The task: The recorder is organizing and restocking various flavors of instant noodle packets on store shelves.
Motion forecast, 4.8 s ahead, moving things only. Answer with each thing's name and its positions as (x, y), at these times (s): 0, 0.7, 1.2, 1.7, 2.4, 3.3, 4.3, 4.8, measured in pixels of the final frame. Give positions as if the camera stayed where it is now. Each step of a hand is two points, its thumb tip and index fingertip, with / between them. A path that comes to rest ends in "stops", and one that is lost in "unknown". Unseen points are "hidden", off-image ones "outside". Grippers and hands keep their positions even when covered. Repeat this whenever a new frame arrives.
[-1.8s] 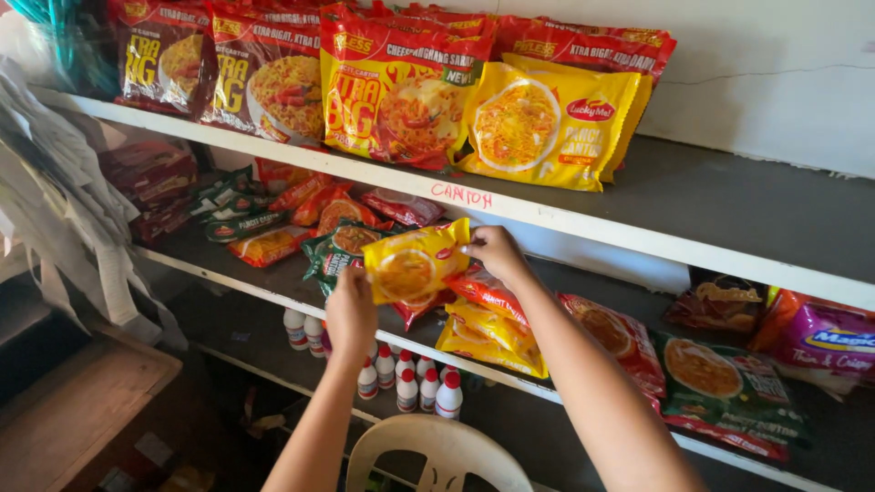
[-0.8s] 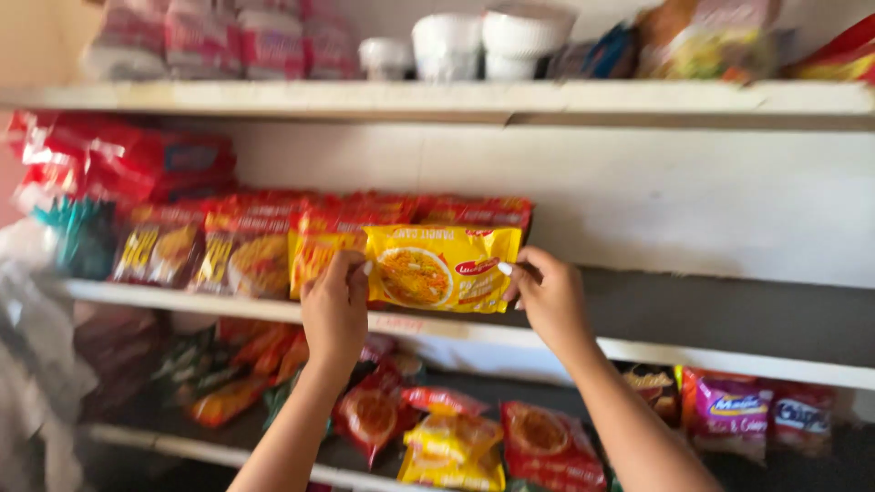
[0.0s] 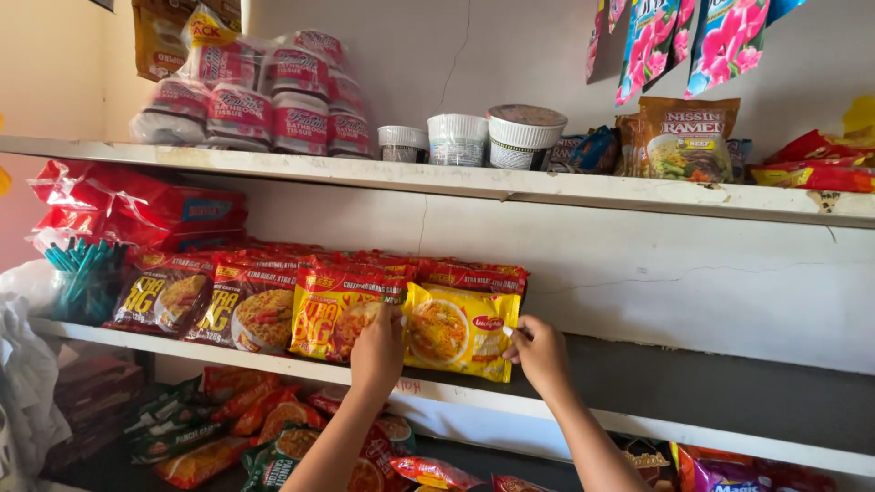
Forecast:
red Lucky Me noodle packet: (520, 485) (520, 485) (520, 485) (520, 485) (540, 478) (583, 417) (565, 305) (549, 321)
left hand: (403, 320)/(396, 314) (399, 335)/(387, 316) (449, 439)/(446, 421) (509, 473)/(498, 473) (504, 462)/(497, 457) (513, 402)/(506, 400) (529, 304)/(528, 297) (542, 341)/(539, 337)
right hand: (513, 330)/(511, 333) (533, 336)/(536, 324) (607, 414)/(595, 412) (611, 487)/(609, 479) (583, 490)/(584, 485) (684, 427)/(675, 427) (613, 291)/(601, 292) (580, 333)/(572, 321)

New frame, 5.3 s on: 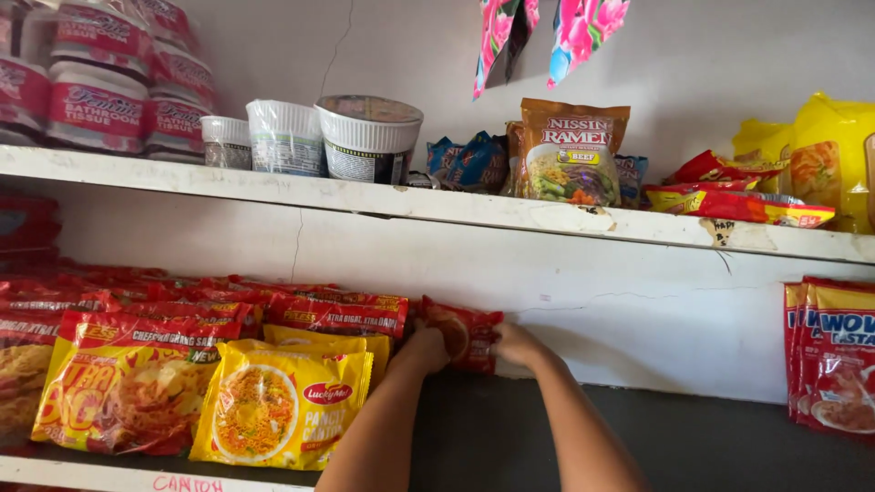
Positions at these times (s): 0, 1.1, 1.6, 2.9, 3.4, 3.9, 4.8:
red Lucky Me noodle packet: outside outside outside outside outside outside (461, 466)
left hand: (447, 361)/(441, 356) (440, 346)/(434, 321) (442, 357)/(448, 333) outside outside outside (343, 457)/(317, 440)
right hand: (489, 350)/(486, 340) (497, 373)/(491, 329) (504, 364)/(487, 326) outside outside outside (583, 442)/(580, 438)

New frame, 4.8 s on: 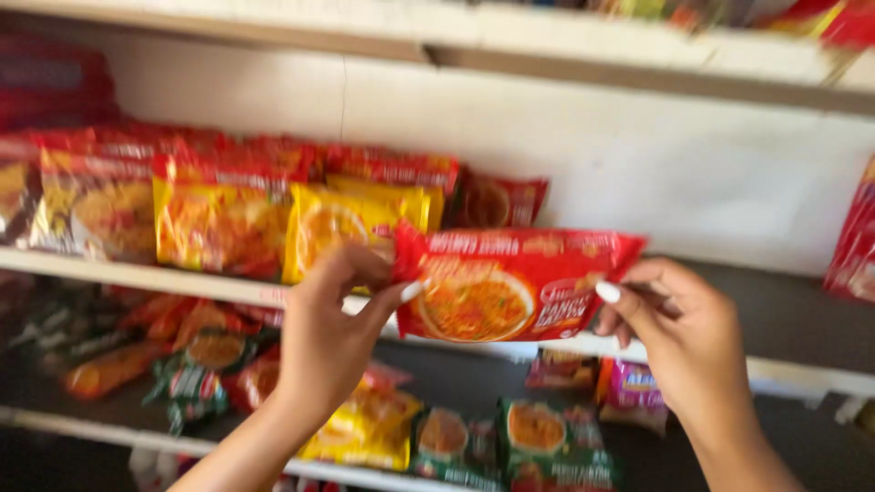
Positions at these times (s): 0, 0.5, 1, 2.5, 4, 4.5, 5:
red Lucky Me noodle packet: (513, 284) (553, 160) (495, 198) (469, 199) stops
red Lucky Me noodle packet: (257, 383) (257, 383) (257, 383) (257, 383) (280, 364) (207, 337) (195, 325)
left hand: (411, 286)/(390, 272) (499, 156)/(499, 157) (491, 194)/(480, 199) (485, 375)/(498, 337) (269, 404)/(270, 391) (183, 390)/(188, 371) (108, 420)/(125, 354)
right hand: (610, 290)/(608, 287) (606, 160)/(600, 156) (537, 204)/(530, 196) (528, 235)/(511, 220) (332, 340)/(316, 338) (275, 323)/(253, 311) (333, 324)/(308, 311)

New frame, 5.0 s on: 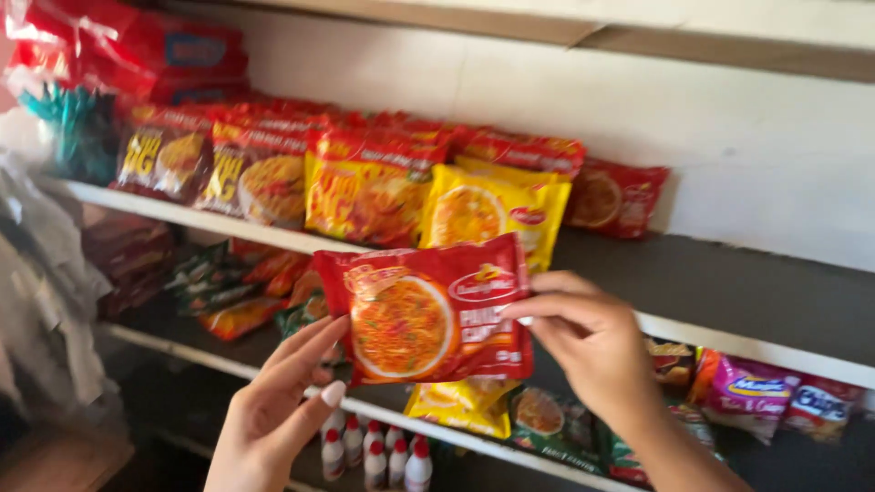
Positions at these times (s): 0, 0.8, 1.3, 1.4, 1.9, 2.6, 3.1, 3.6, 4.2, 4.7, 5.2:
red Lucky Me noodle packet: (427, 314) (658, 177) (603, 195) (603, 199) (606, 213) (597, 192) stops
orange Lucky Me noodle packet: hidden hidden hidden hidden (397, 327) (397, 327) (397, 327) (405, 325) (403, 328) (418, 321) (437, 337)
left hand: (336, 389)/(338, 330) (631, 186)/(618, 182) (600, 193)/(570, 188) (605, 197)/(572, 190) (601, 217)/(592, 204) (511, 250)/(510, 211) (333, 306)/(334, 284) (388, 326)/(381, 301) (395, 336)/(376, 309) (390, 326)/(389, 324) (389, 338)/(398, 336)
right hand: (529, 324)/(511, 309) (728, 190)/(712, 175) (645, 206)/(643, 197) (645, 208)/(643, 200) (648, 226)/(646, 213) (683, 220)/(680, 206) (470, 333)/(458, 329) (421, 319)/(419, 322) (424, 316)/(424, 316) (450, 303)/(440, 303) (482, 335)/(475, 324)

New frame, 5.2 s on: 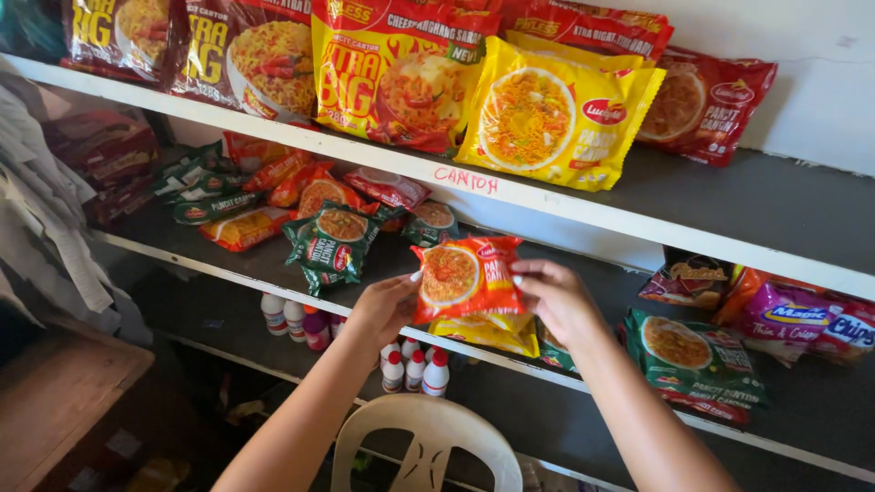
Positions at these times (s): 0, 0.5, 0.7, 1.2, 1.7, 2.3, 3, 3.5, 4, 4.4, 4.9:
orange Lucky Me noodle packet: (469, 279) (459, 282) (505, 270) outside (723, 97) (654, 134) (688, 123) stops
left hand: (415, 278)/(424, 276) (386, 279)/(379, 279) (401, 271)/(382, 255) (707, 91)/(755, 69) (699, 113)/(676, 97) (636, 149)/(627, 147) (734, 148)/(763, 105) (472, 214)/(498, 190) (353, 230)/(359, 211) (432, 233)/(432, 225) (459, 253)/(454, 259)
right hand: (521, 280)/(514, 267) (544, 302)/(533, 289) (611, 297)/(607, 285) outside (778, 143)/(787, 110) (698, 169)/(701, 137) (793, 148)/(791, 121) (733, 229)/(728, 213) (538, 278)/(528, 271) (544, 269)/(547, 264) (523, 289)/(531, 277)

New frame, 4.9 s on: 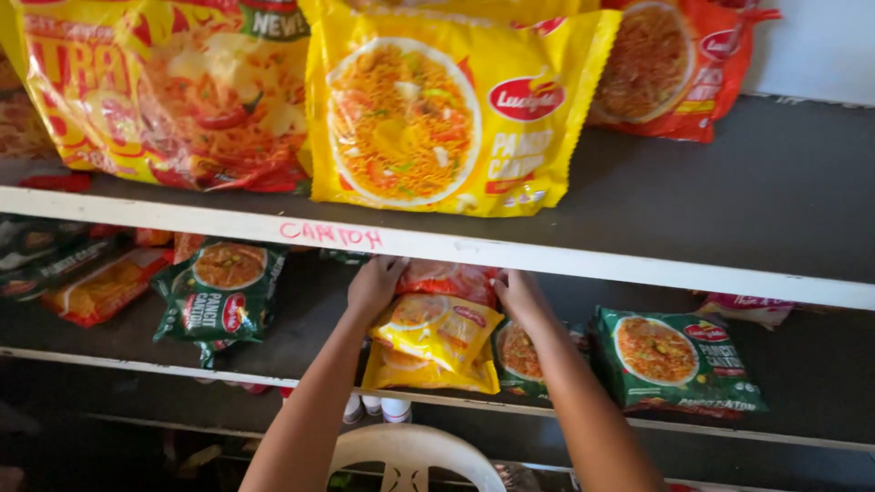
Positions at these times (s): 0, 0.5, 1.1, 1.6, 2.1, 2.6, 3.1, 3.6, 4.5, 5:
orange Lucky Me noodle packet: (448, 280) (453, 282) outside hidden outside (637, 68) (664, 75) stops
left hand: (407, 258)/(403, 263) (382, 270)/(378, 263) (392, 443)/(315, 418) (706, 212)/outside (690, 71)/outside (618, 98)/(565, 81) (694, 90)/outside unknown
right hand: (494, 281)/(501, 263) (520, 265)/(517, 255) (744, 430)/(733, 420) unknown

